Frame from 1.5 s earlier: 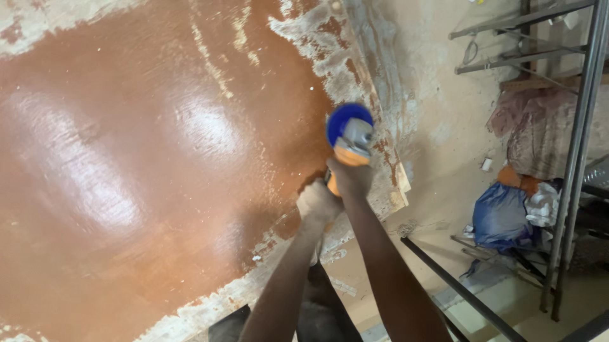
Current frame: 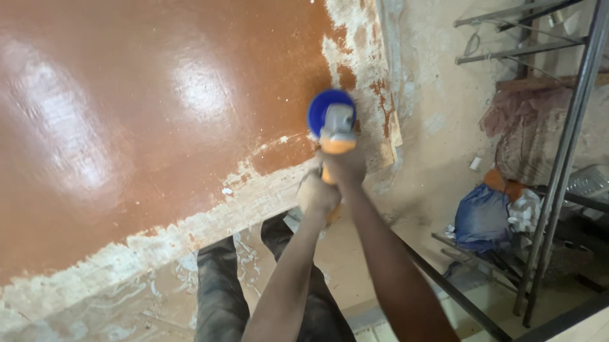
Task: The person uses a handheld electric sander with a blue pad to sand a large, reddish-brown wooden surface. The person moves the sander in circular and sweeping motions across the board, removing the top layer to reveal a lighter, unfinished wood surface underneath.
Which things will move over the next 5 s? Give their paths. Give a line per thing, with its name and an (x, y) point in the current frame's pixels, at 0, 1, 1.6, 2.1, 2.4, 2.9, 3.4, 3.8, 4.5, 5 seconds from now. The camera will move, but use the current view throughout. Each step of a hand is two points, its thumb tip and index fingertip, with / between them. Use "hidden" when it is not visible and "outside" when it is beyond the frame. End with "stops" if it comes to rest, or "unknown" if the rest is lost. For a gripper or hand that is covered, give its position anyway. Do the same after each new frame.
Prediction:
orange electric sander with blue pad: (337, 142) (317, 173) (330, 147) (291, 170) (259, 167) (185, 147) (73, 132) (130, 164) (60, 143) (70, 147)
left hand: (343, 180)/(322, 171) (341, 206)/(327, 209) (345, 180)/(330, 179) (317, 196)/(305, 197) (293, 188)/(272, 187) (217, 162)/(220, 145) (127, 131)/(134, 137) (167, 168)/(171, 173) (105, 141)/(121, 152) (114, 139)/(134, 148)
right hand: (319, 151)/(343, 140) (308, 187)/(324, 177) (313, 163)/(334, 147) (275, 186)/(296, 177) (248, 185)/(267, 169) (168, 178)/(183, 153) (68, 167)/(79, 141) (118, 190)/(131, 172) (67, 169)/(76, 146) (68, 172)/(76, 150)

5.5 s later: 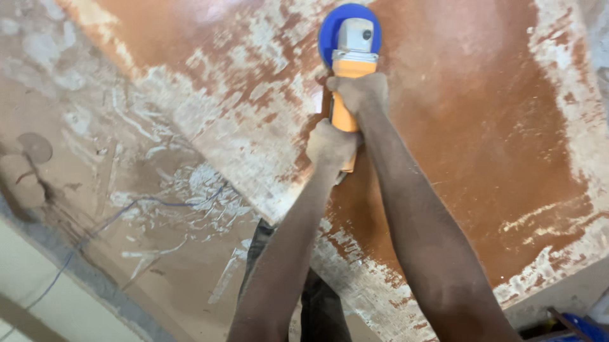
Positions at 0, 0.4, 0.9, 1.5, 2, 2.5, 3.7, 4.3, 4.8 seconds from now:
orange electric sander with blue pad: (354, 66) (445, 32) (305, 119) (367, 57) (517, 2) outside outside (572, 19) outside
left hand: (361, 131)/(336, 131) (426, 111)/(396, 103) (329, 169)/(318, 169) (377, 125)/(355, 130) (480, 89)/(446, 75) (511, 42)/(467, 25) (491, 48)/(467, 42) (517, 91)/(483, 80) (499, 23)/(455, 21)
right hand: (329, 85)/(345, 83) (412, 45)/(423, 41) (290, 139)/(309, 129) (342, 79)/(368, 72) (481, 18)/(487, 25) outside outside (531, 29)/(542, 46) outside

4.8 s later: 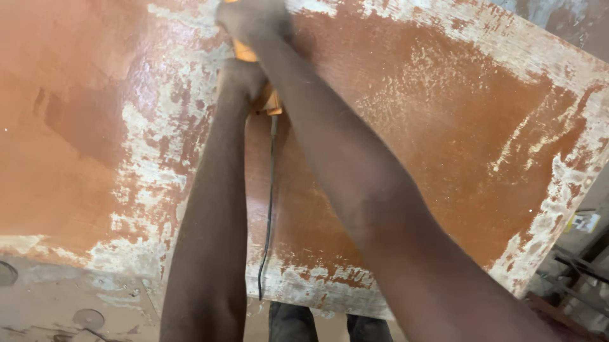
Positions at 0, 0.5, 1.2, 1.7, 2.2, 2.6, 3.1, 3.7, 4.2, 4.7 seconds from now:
orange electric sander with blue pad: (245, 48) (387, 79) (285, 210) (328, 223) (340, 156) (299, 247) (314, 180) (296, 244) (343, 146) (282, 185)
left hand: (280, 65)/(255, 79) (376, 146)/(348, 140) (325, 248)/(320, 254) (358, 261)/(348, 269) (365, 194)/(342, 193) (345, 258)/(328, 258) (347, 214)/(336, 219) (339, 265)/(324, 263) (372, 198)/(352, 200) (322, 211)/(311, 216)
right hand: (222, 23)/(249, 13) (359, 90)/(376, 96) (276, 241)/(293, 215) (310, 244)/(333, 230) (327, 184)/(343, 168) (299, 277)/(308, 249) (308, 212)/(326, 187) (291, 276)/(306, 243) (327, 173)/(340, 154) (277, 221)/(294, 191)

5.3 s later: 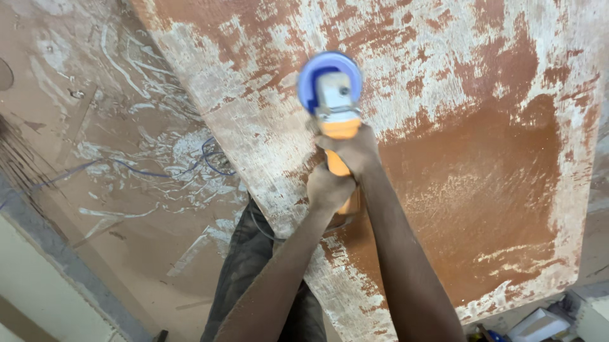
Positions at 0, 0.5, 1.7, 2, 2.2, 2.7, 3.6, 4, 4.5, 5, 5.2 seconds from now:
orange electric sander with blue pad: (339, 125) (345, 143) (319, 134) (270, 109) (284, 118) (351, 88) (366, 95) (414, 83) (367, 216) (335, 215) (370, 206)
left hand: (351, 176)/(346, 177) (343, 194)/(333, 190) (318, 189)/(300, 167) (290, 156)/(284, 140) (300, 170)/(262, 141) (339, 152)/(319, 151) (356, 156)/(335, 151) (388, 146)/(369, 123) (354, 255)/(334, 228) (337, 247)/(323, 227) (362, 242)/(344, 227)
right hand: (319, 142)/(329, 129) (324, 151)/(333, 142) (294, 136)/(306, 126) (251, 122)/(270, 115) (257, 126)/(272, 118) (327, 100)/(334, 94) (340, 102)/(350, 92) (386, 85)/(394, 79) (345, 216)/(357, 204) (318, 225)/(330, 217) (349, 209)/(359, 200)

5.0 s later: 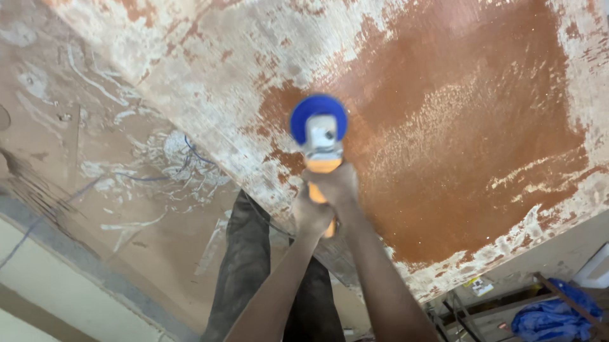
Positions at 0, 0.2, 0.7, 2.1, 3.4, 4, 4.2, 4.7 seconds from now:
orange electric sander with blue pad: (324, 162) (358, 144) (307, 160) (357, 136) (272, 141) (283, 145) (292, 141) (269, 162)
left hand: (333, 196)/(316, 179) (359, 185)/(338, 174) (325, 193)/(310, 186) (353, 175)/(340, 177) (309, 175)/(302, 170) (310, 190)/(291, 183) (317, 188)/(300, 179) (308, 204)/(294, 187)
right hand: (306, 175)/(320, 166) (335, 151)/(346, 141) (291, 174)/(307, 166) (334, 151)/(351, 147) (268, 165)/(290, 141) (273, 182)/(290, 165) (279, 178)/(295, 164) (264, 197)/(285, 181)

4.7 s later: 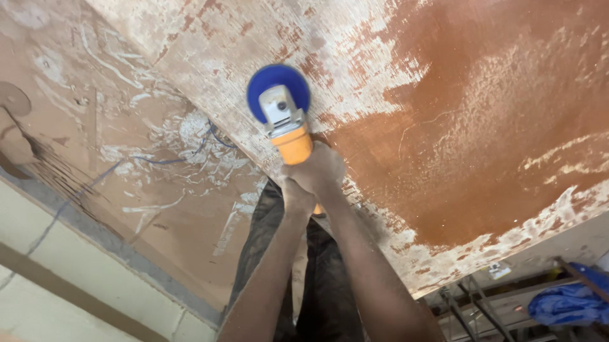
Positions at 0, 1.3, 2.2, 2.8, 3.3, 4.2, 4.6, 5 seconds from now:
orange electric sander with blue pad: (289, 138) (323, 169) (297, 160) (324, 148) (317, 173) (328, 199) (385, 192) (347, 172)
left hand: (329, 181)/(314, 164) (326, 213)/(304, 199) (302, 207)/(280, 200) (316, 201)/(299, 174) (296, 216)/(280, 205) (302, 238)/(292, 218) (346, 234)/(329, 211) (321, 216)/(308, 199)
right hand: (285, 171)/(306, 156) (306, 200)/(319, 191) (280, 191)/(298, 185) (295, 172)/(307, 174) (288, 189)/(293, 186) (298, 209)/(304, 205) (351, 198)/(351, 195) (318, 188)/(324, 187)

